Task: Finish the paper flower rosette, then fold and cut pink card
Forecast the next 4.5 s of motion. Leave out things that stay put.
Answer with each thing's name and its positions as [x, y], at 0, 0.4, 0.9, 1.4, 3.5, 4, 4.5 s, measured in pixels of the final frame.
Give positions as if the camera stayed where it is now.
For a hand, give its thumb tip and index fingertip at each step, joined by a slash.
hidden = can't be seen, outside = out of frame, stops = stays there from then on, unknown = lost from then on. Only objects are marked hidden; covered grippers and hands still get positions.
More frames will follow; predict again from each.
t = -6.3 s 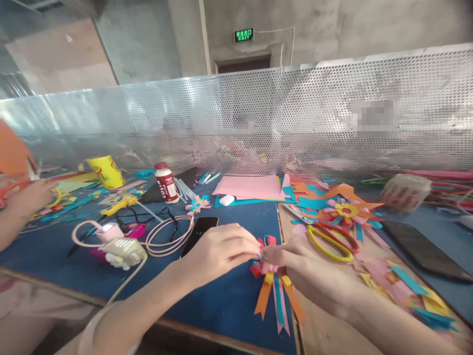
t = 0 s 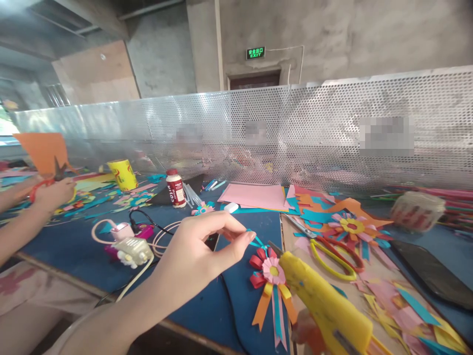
small blue paper loop: [256, 240] [218, 207] [87, 183] [134, 207] [262, 252] stops
yellow hot glue gun: [303, 251] [293, 215] [204, 184] hidden [153, 215] stops
left hand: [247, 235]/[244, 246] [217, 210]/[214, 216] [91, 182]/[89, 183] [130, 208]/[127, 213] [257, 251]/[258, 258] stops

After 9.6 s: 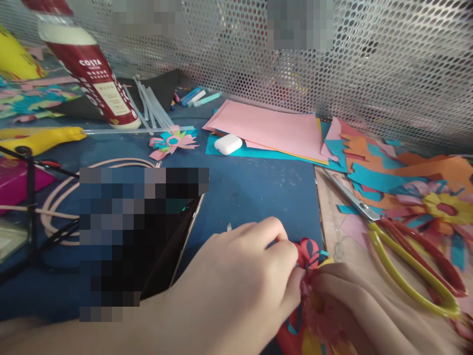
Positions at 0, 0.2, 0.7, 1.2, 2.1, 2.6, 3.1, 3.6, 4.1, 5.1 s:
red and pink paper flower rosette with ribbon tails: [313, 299] [315, 299] [318, 301] [319, 305] [312, 301] [315, 304] [314, 305] [326, 309] [322, 305] [322, 304]
small blue paper loop: hidden hidden [290, 268] [293, 264] [293, 265] [295, 265] [292, 264] [300, 279] [290, 275] [294, 276]
left hand: [293, 265]/[285, 283] [292, 263]/[285, 280] [286, 271]/[287, 270] [294, 274]/[294, 276] [289, 268]/[287, 277] [293, 266]/[293, 284] [298, 268]/[294, 282] [288, 283]/[308, 273] [284, 296]/[308, 286] [295, 303]/[297, 303]
right hand: [329, 307]/[303, 286] [324, 305]/[303, 290] [344, 306]/[312, 296] [347, 305]/[318, 305] [338, 300]/[322, 318] [334, 300]/[314, 308] [330, 303]/[312, 304] [356, 346]/[323, 326] [326, 351]/[307, 316] [344, 348]/[310, 324]

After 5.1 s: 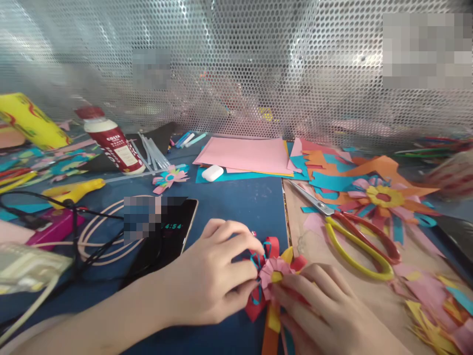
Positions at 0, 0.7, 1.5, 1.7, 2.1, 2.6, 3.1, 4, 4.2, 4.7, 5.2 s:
red and pink paper flower rosette with ribbon tails: [276, 277] [276, 283] [284, 296] [286, 295] [287, 294] [285, 295] [289, 292] [291, 290] stops
small blue paper loop: [257, 261] [258, 281] hidden hidden hidden [272, 292] hidden hidden hidden hidden hidden
left hand: [252, 276]/[256, 278] [253, 295]/[260, 281] [267, 324]/[276, 302] [269, 322]/[280, 296] [271, 321]/[279, 302] [267, 304]/[279, 291] [270, 291]/[276, 291] [281, 296]/[281, 293] [283, 297]/[282, 294] [284, 299]/[282, 297] [287, 303]/[285, 299]
right hand: [291, 305]/[274, 298] [286, 304]/[283, 309] [293, 347]/[290, 350] [295, 342]/[287, 332] [297, 340]/[294, 341] [303, 328]/[306, 328] [299, 309]/[294, 302] [296, 307]/[294, 308] [297, 305]/[295, 307] [297, 305]/[293, 306] [298, 311]/[293, 311]

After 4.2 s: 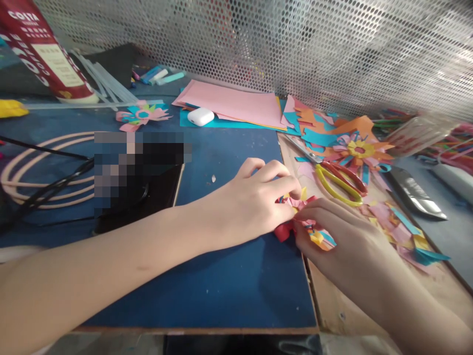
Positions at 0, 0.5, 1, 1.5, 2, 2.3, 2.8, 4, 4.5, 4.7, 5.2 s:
red and pink paper flower rosette with ribbon tails: [296, 212] [298, 212] [298, 212] [298, 213] [297, 216] [297, 217] [308, 217] [281, 225] [279, 223] stops
small blue paper loop: hidden hidden hidden hidden [278, 217] [281, 211] [288, 206] [264, 216] [259, 222] stops
left hand: [291, 216]/[285, 217] [291, 217]/[286, 219] [296, 218]/[290, 220] [290, 214]/[288, 221] [283, 235]/[284, 210] [275, 221]/[279, 208] [281, 222]/[278, 207] [263, 216]/[268, 215] [257, 221]/[260, 218] [256, 222]/[255, 220] [259, 212]/[244, 215]
right hand: [300, 223]/[296, 226] [301, 222]/[295, 226] [302, 225]/[295, 229] [304, 236]/[292, 229] [304, 240]/[290, 233] [311, 224]/[298, 231] [317, 211]/[309, 194] [291, 232]/[274, 235] [289, 228]/[266, 229] [289, 232]/[269, 234] [287, 234]/[269, 235]

